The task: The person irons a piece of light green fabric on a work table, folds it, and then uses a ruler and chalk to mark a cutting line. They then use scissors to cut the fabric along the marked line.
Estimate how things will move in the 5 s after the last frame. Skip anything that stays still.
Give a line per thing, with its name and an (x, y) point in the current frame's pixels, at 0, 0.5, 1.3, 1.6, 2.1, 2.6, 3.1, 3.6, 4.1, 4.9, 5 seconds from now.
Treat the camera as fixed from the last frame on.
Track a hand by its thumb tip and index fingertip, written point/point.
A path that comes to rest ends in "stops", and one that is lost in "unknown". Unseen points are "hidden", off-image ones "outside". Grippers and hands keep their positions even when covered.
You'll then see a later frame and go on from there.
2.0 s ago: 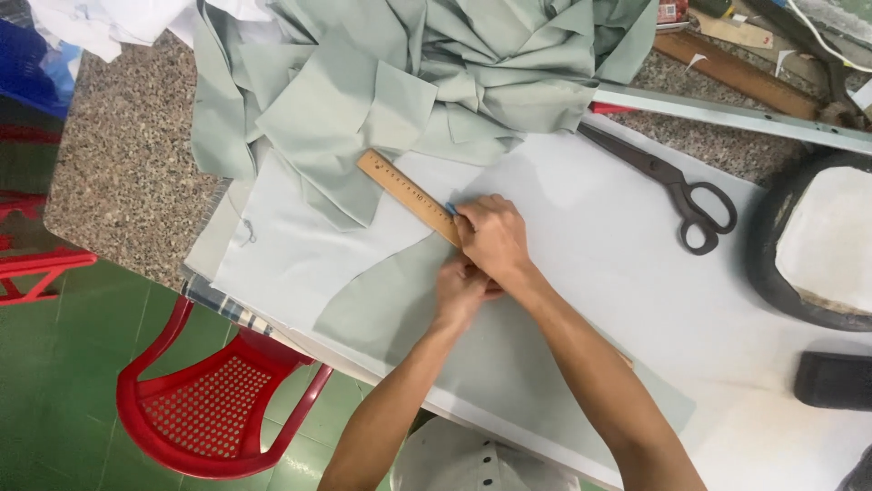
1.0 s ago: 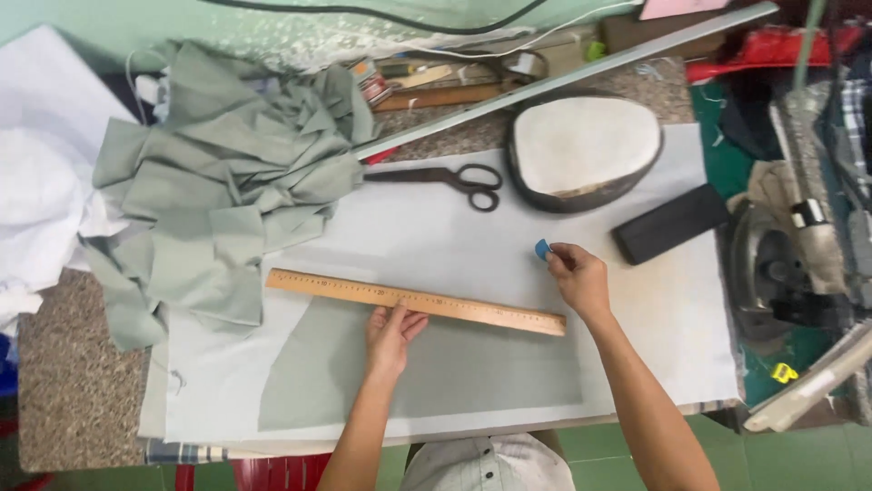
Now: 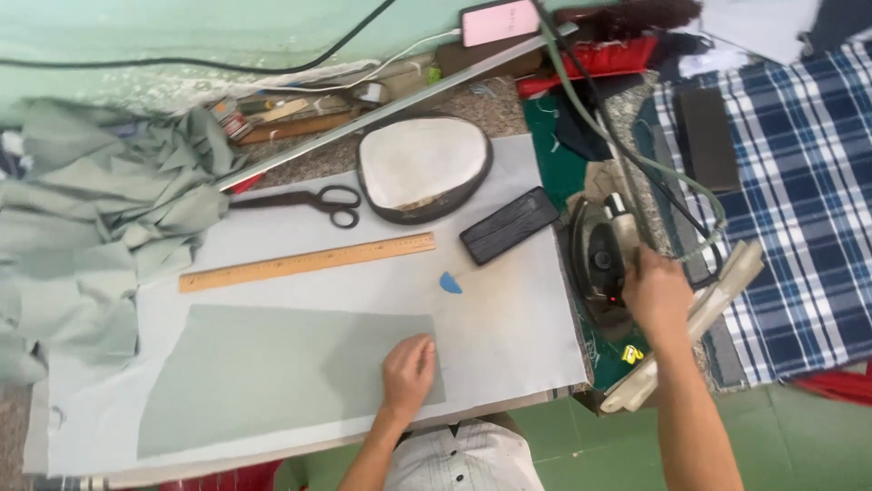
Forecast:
steam iron: (606, 256) (559, 288) (120, 434) (145, 381) (310, 370) (573, 335) (613, 260) (591, 245) stops
large black scissors: (302, 199) (302, 199) (302, 199) (302, 199) (302, 199) (302, 199) (302, 199) (302, 199) (302, 194) (413, 267) (440, 282)
left hand: (427, 347)/(428, 340) (320, 380)/(294, 356) outside (142, 421)/(104, 411) (189, 387)/(149, 372) (252, 407)/(204, 399) (429, 367)/(395, 345) (396, 371)/(360, 357) (363, 375)/(331, 367) (355, 373)/(323, 369) (355, 373)/(323, 369)
right hand: (643, 269)/(636, 265) (543, 269)/(575, 263) (65, 479)/(83, 447) (84, 402)/(115, 379) (258, 359)/(297, 356) (565, 307)/(593, 310) (619, 257)/(638, 247) (488, 282)/(486, 260) (353, 227)/(328, 193) (434, 289)/(423, 276) (469, 303)/(452, 295)

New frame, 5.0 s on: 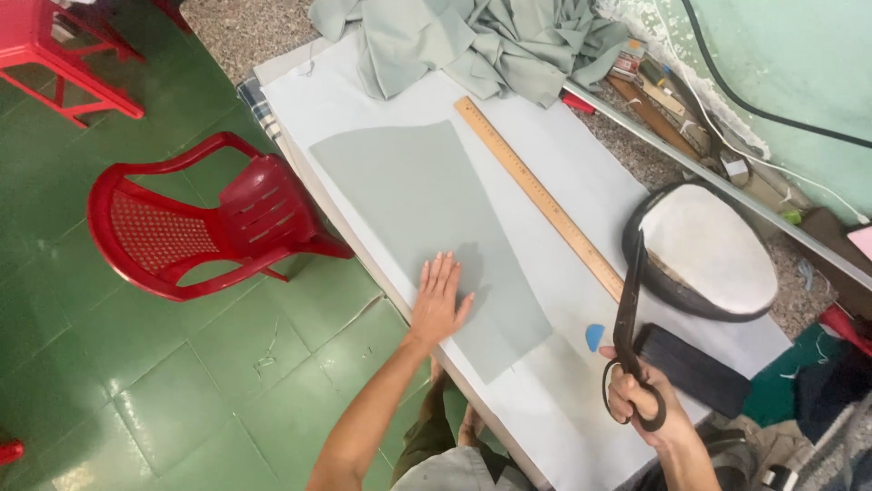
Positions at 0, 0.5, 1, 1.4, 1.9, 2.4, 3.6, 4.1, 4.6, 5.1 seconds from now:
large black scissors: (624, 338) (619, 426) (619, 416) (612, 425) (604, 425) (603, 403) (589, 390) (583, 378) (583, 379) (572, 363)
left hand: (472, 294)/(460, 263) (471, 331)/(468, 326) (523, 355)/(510, 335) (527, 354)/(516, 335) (480, 266)/(471, 256) (467, 221)/(459, 210) (540, 341)/(542, 334) stops
right hand: (617, 377)/(600, 351) (633, 487)/(612, 463) (629, 488)/(621, 470) (628, 490)/(626, 482) (622, 467)/(611, 473) (600, 464)/(602, 459) (604, 441)/(599, 445) (597, 428)/(596, 434) (594, 425)/(596, 433) (582, 410)/(585, 415)

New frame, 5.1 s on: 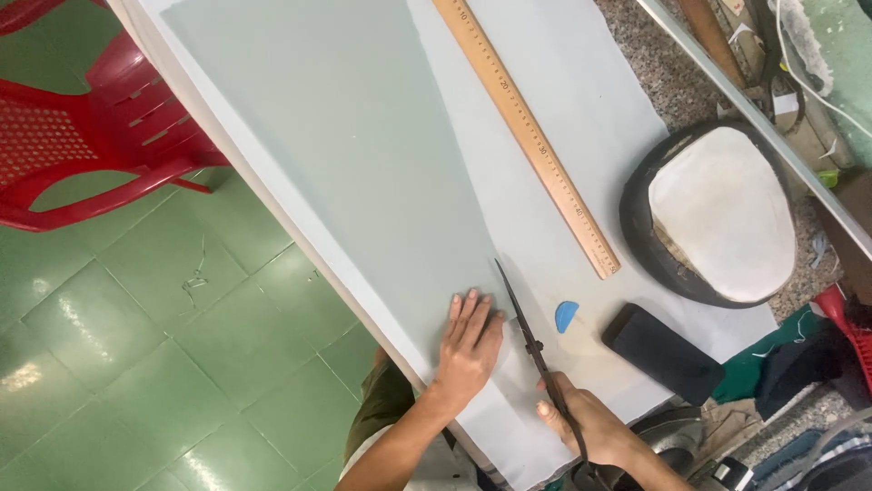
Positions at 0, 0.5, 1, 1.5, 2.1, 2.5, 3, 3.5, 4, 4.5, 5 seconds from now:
large black scissors: (534, 348) (533, 346) (531, 347) (525, 331) (522, 326) (522, 321) (514, 306) (515, 307) (505, 282) (508, 283) (538, 331)
left hand: (501, 318)/(500, 315) (502, 317)/(500, 314) (502, 316)/(500, 313) (499, 321)/(499, 315) (500, 324)/(500, 316) (496, 324)/(496, 316) (493, 325)/(494, 318) (488, 324)/(491, 320) (487, 325)/(490, 324) (468, 313)/(470, 302) (471, 309)/(473, 309)
right hand: (538, 403)/(540, 396) (534, 401)/(536, 393) (532, 398)/(537, 396) (526, 385)/(529, 379) (519, 378)/(525, 372) (523, 374)/(528, 372) (506, 355)/(515, 349) (515, 359)/(517, 357) (498, 329)/(510, 338) (514, 337)/(512, 338) (555, 381)/(540, 382)

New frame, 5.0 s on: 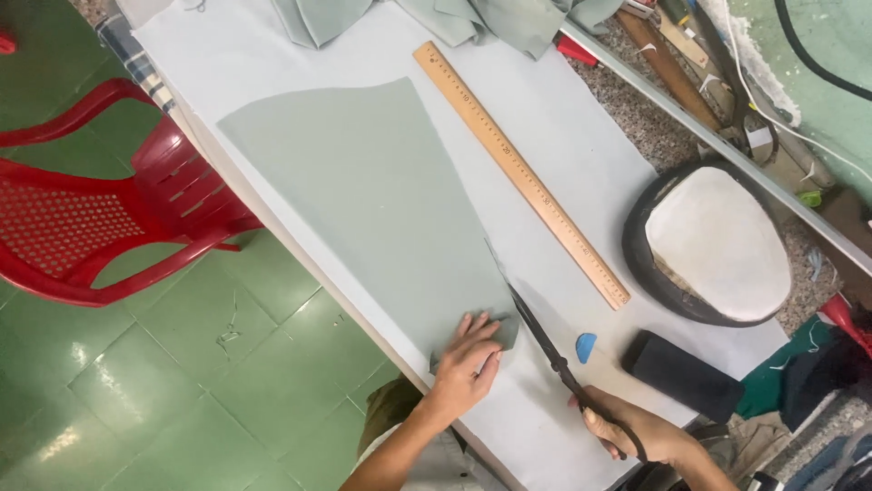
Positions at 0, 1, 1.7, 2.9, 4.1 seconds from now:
large black scissors: (560, 364) (545, 345) (523, 319) (511, 298) (498, 272)
left hand: (497, 351)/(498, 351) (485, 298)/(463, 270) (467, 268)/(467, 258) stops
right hand: (581, 412)/(567, 413) (565, 388)/(552, 398) (537, 360)/(526, 369) (514, 341)/(522, 348) (496, 315)/(505, 317)

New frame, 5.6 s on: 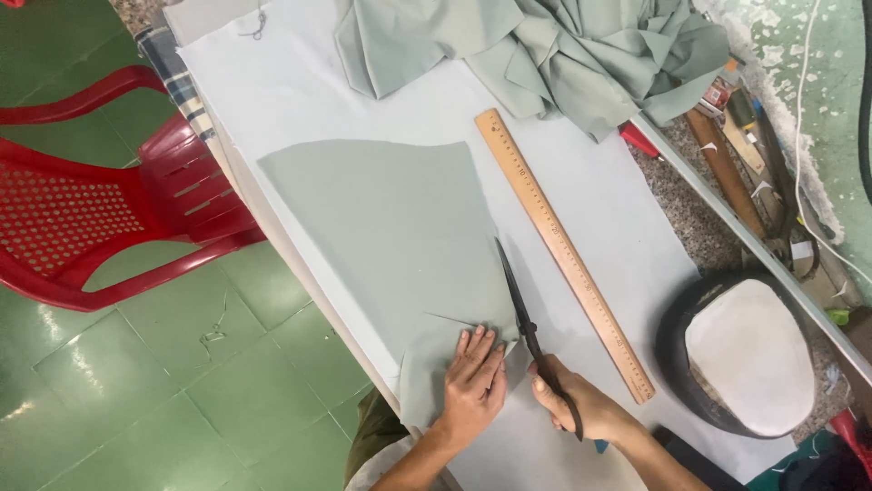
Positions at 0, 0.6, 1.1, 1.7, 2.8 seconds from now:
large black scissors: (527, 329) (516, 303) (514, 291) (509, 282) (503, 255)
right hand: (531, 376)/(530, 379) (509, 347)/(516, 359) (509, 337)/(519, 352) (503, 325)/(511, 343) (499, 293)/(510, 316)

